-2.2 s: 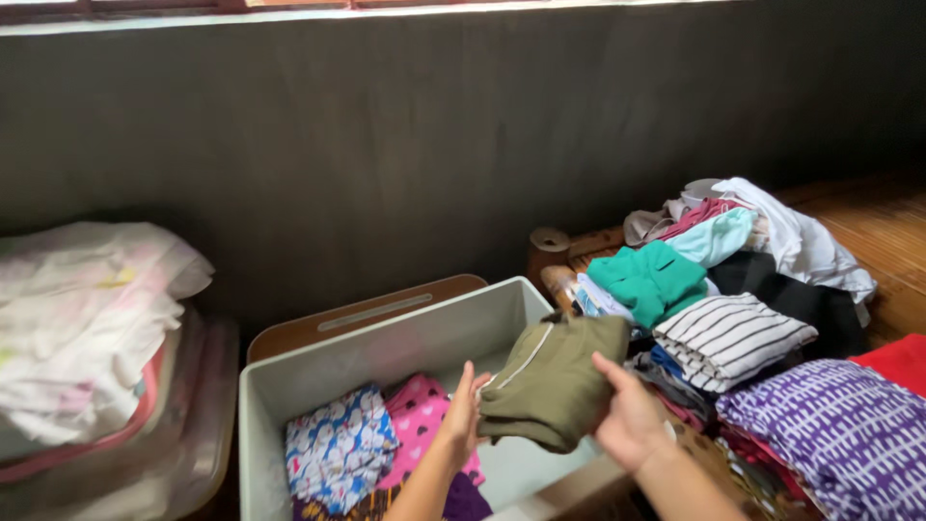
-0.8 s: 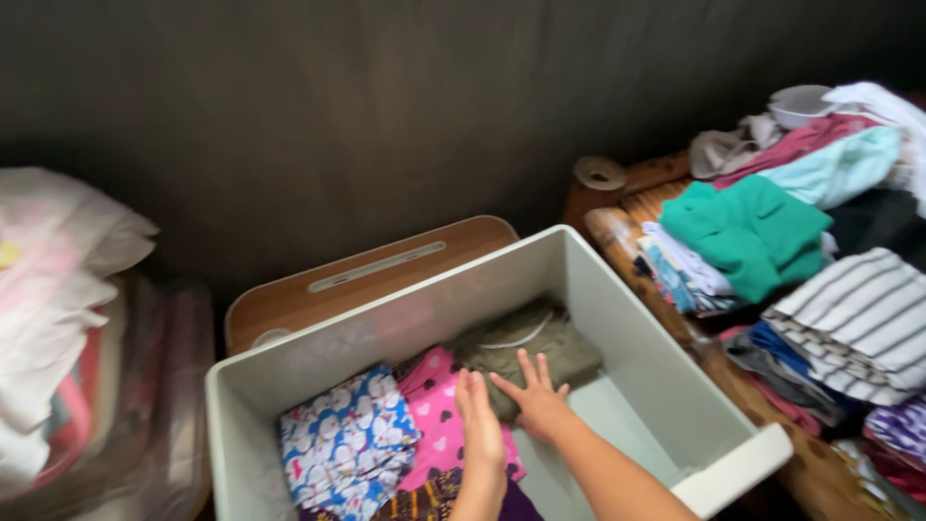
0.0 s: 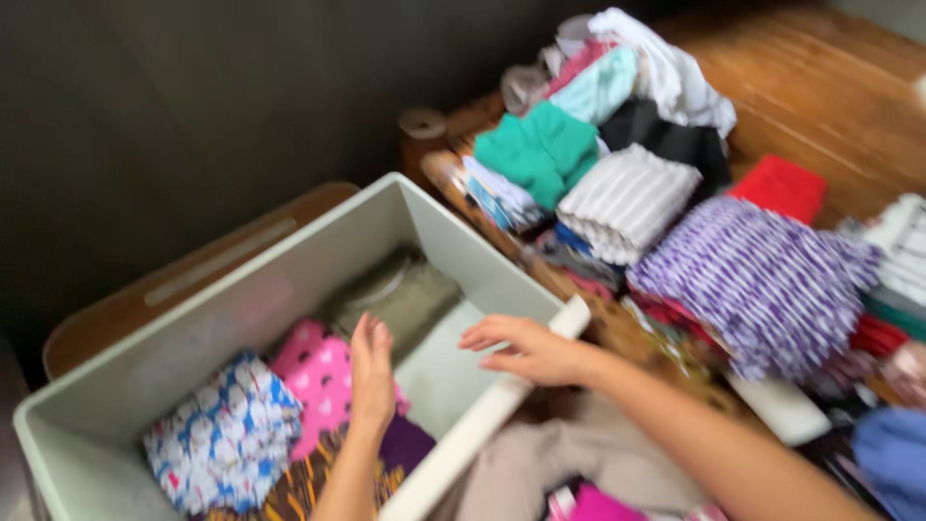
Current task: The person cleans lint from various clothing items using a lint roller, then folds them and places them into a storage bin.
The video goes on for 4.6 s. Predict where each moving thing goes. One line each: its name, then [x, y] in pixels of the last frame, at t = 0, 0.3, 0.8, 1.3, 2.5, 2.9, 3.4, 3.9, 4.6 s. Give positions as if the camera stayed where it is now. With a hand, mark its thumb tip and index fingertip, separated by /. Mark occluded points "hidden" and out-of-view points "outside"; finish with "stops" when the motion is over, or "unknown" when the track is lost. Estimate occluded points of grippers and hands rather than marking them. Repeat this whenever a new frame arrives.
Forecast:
magenta garment: [605, 507] [605, 507] outside [621, 507] outside outside outside [599, 519] [601, 520]
left hand: [378, 331]/[366, 318] [510, 391]/[507, 393] outside outside/[670, 511] outside outside [562, 515]/[555, 500] outside outside
right hand: [482, 364]/[462, 344] [598, 462]/[577, 444] outside/[646, 520] outside/[723, 468] [803, 517]/[739, 518] outside [695, 504]/[668, 483] outside/[685, 507] outside

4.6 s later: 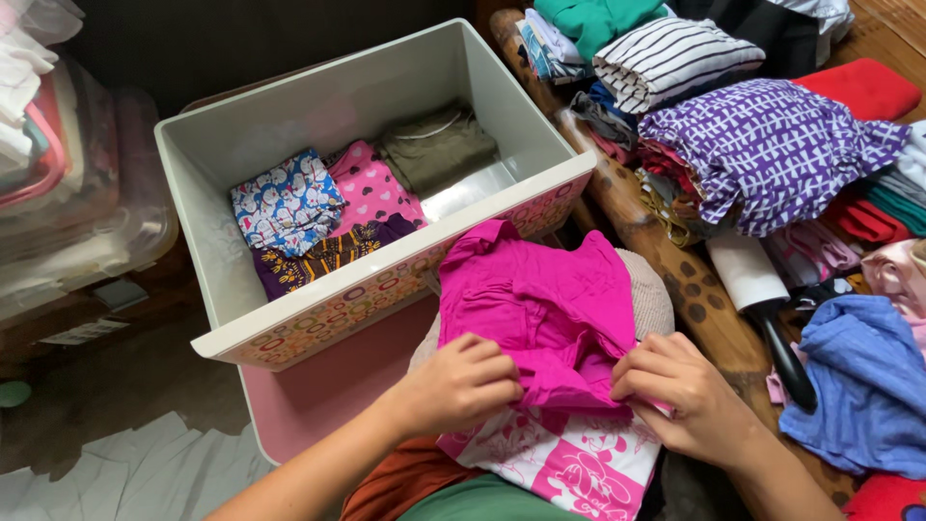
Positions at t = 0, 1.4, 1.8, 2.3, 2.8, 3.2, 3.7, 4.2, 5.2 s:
magenta garment: [538, 318] [575, 150] [575, 146] [575, 141] [576, 135] [549, 237] [543, 260] [526, 314] [528, 325]
white lint roller with black handle: [750, 276] [750, 276] [750, 276] [750, 276] [750, 276] [750, 276] [751, 279] [753, 280] [582, 259]
left hand: [504, 406]/[514, 393] [491, 95]/[498, 74] [485, 253]/[511, 228] [500, 243]/[526, 209] [454, 60]/[476, 73] [464, 89]/[487, 114] [460, 222]/[466, 242] [455, 296]/[467, 294] [454, 284]/[465, 279]
right hand: [630, 410]/[623, 398] [689, 129]/[672, 113] [789, 233]/[785, 213] [794, 259]/[784, 236] [718, 102]/[691, 88] [708, 120]/[679, 114] [642, 224]/[619, 213] [765, 340]/[794, 306] [609, 283]/[633, 287]

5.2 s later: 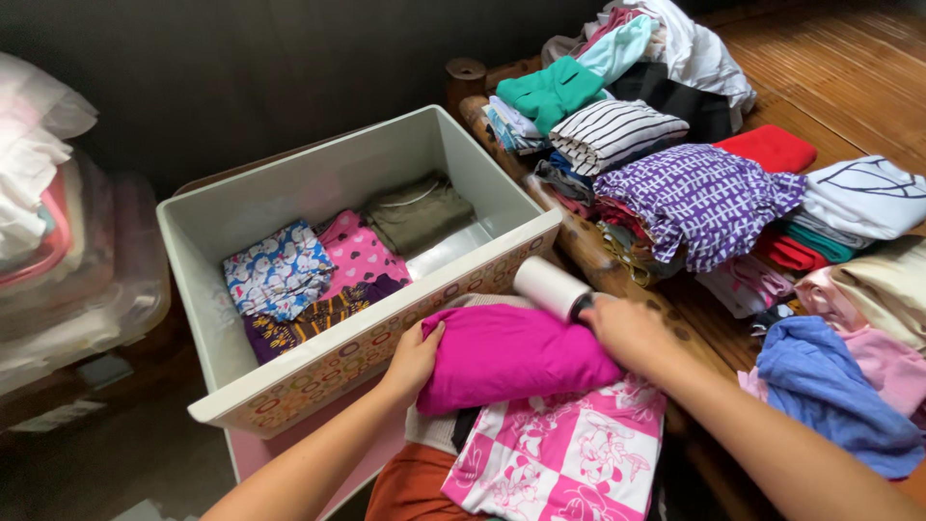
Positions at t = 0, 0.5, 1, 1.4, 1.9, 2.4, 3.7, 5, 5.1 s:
magenta garment: [514, 356] [517, 353] [508, 361] [517, 350] [521, 348] [500, 346] [496, 338] [498, 338] [505, 351]
white lint roller with black handle: [556, 289] [527, 296] [525, 318] [554, 296] [586, 307] [545, 321] [557, 322] [561, 332] [581, 334]
left hand: [442, 322]/[452, 317] [440, 315]/[458, 322] [440, 316]/[458, 324] [440, 315]/[459, 323] [439, 306]/[463, 317] [438, 302]/[460, 310] [437, 303]/[447, 300] [441, 306]/[441, 305] [440, 312]/[432, 309]
right hand: [581, 309]/[603, 312] [563, 310]/[580, 309] [561, 337]/[577, 332] [605, 323]/[616, 321] [605, 320]/[625, 322] [567, 342]/[579, 343] [572, 345]/[584, 344] [585, 360]/[586, 354] [601, 346]/[610, 339]

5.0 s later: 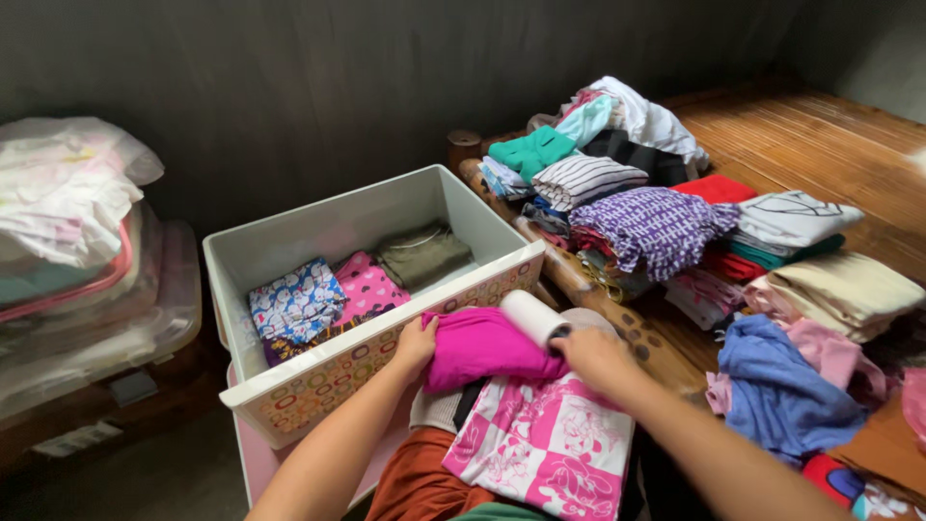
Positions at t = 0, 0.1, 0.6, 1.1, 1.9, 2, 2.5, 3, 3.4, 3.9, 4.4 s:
magenta garment: [486, 347] [492, 356] [510, 338] [545, 260] [497, 372] [499, 372] [499, 359] [486, 364] [487, 370] [496, 355] [494, 361]
white lint roller with black handle: [535, 320] [553, 324] [584, 269] [624, 197] [553, 307] [551, 286] [534, 301] [515, 327] [502, 322] [568, 300] [673, 326]
left hand: [436, 317]/[436, 319] [435, 319]/[428, 320] [512, 353]/[510, 326] [518, 230]/[528, 247] [466, 398]/[462, 397] [467, 398]/[462, 397] [469, 379]/[463, 381] [457, 383]/[463, 381] [456, 388]/[462, 382] [458, 392]/[458, 387] [463, 378]/[459, 387]
right hand: [559, 353]/[562, 352] [574, 343]/[583, 340] [616, 287]/[624, 317] [658, 227]/[654, 263] [565, 319]/[586, 324] [567, 309]/[586, 320] [553, 319]/[571, 326] [544, 365]/[560, 372] [541, 364]/[537, 362] [586, 324]/[596, 327] [657, 338]/[675, 323]

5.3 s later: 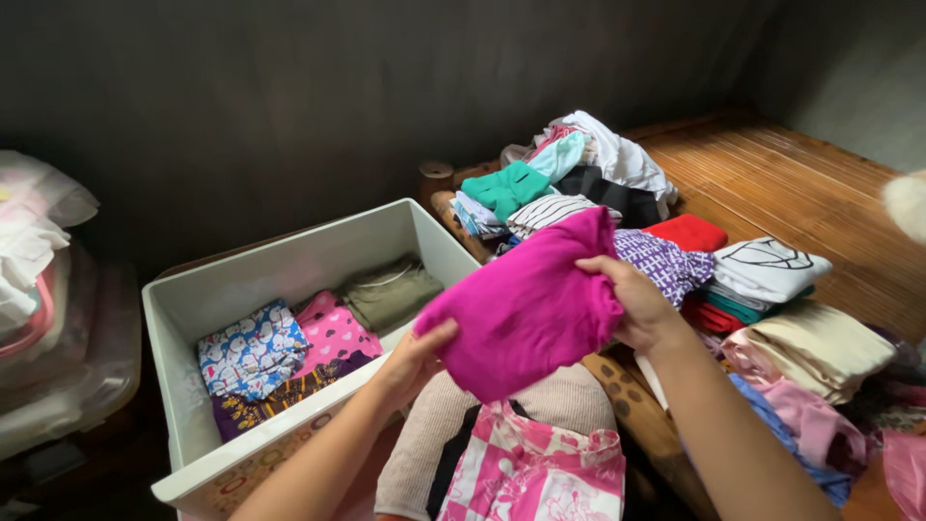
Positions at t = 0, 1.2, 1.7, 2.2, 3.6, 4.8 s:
magenta garment: [524, 307] [620, 273] [633, 277] stops
white lint roller with black handle: [654, 379] [654, 379] [654, 379] [654, 379] [666, 380] [464, 375]
pink and white checkered garment: [535, 470] [535, 470] [526, 488] [542, 496] [470, 433] [458, 431]
left hand: [451, 323]/[471, 319] [574, 314]/[575, 308] [500, 432]/[490, 400] outside [401, 437]/[393, 429] [386, 424]/[399, 427]
right hand: [583, 263]/[560, 266] [602, 274]/[622, 240] [548, 426]/[549, 404] outside [676, 420]/[697, 394] [500, 425]/[501, 419]

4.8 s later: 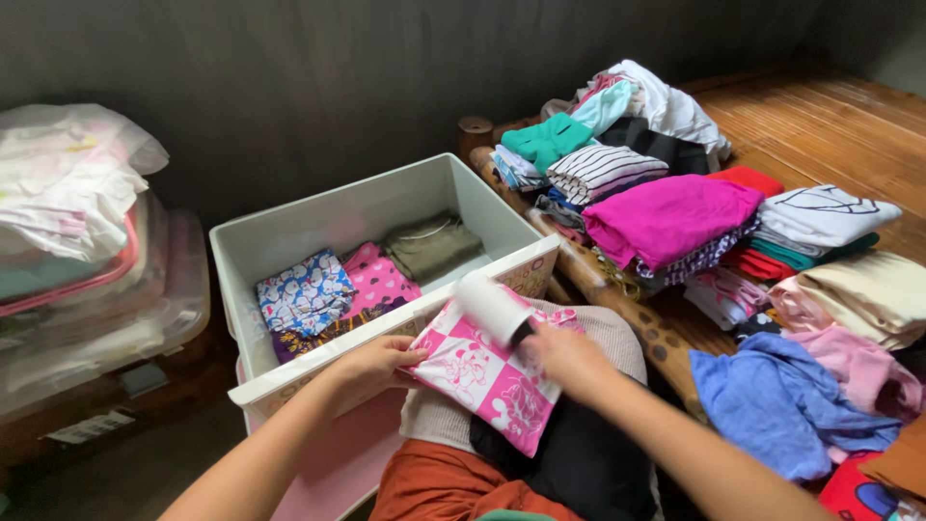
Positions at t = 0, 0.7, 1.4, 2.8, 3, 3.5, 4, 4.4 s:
white lint roller with black handle: [496, 311] [525, 300] [546, 325] [529, 294] [490, 323] [440, 302] [522, 262] [502, 315]
pink and white checkered garment: [489, 369] [487, 362] [451, 347] [482, 345] [485, 343] [490, 351] [469, 352] [432, 338]
left hand: [424, 352]/[435, 356] [421, 353]/[433, 357] [370, 317]/[383, 318] [459, 424]/[488, 400] [459, 427]/[483, 406] [425, 336]/[428, 338] [401, 313]/[410, 312] [369, 302]/[372, 299]
right hand: [529, 355]/[530, 351] [545, 332]/[559, 345] [567, 356]/[578, 379] [555, 360]/[562, 356] [523, 363]/[529, 359] [493, 326]/[501, 334] [539, 309]/[547, 325] [519, 360]/[533, 371]

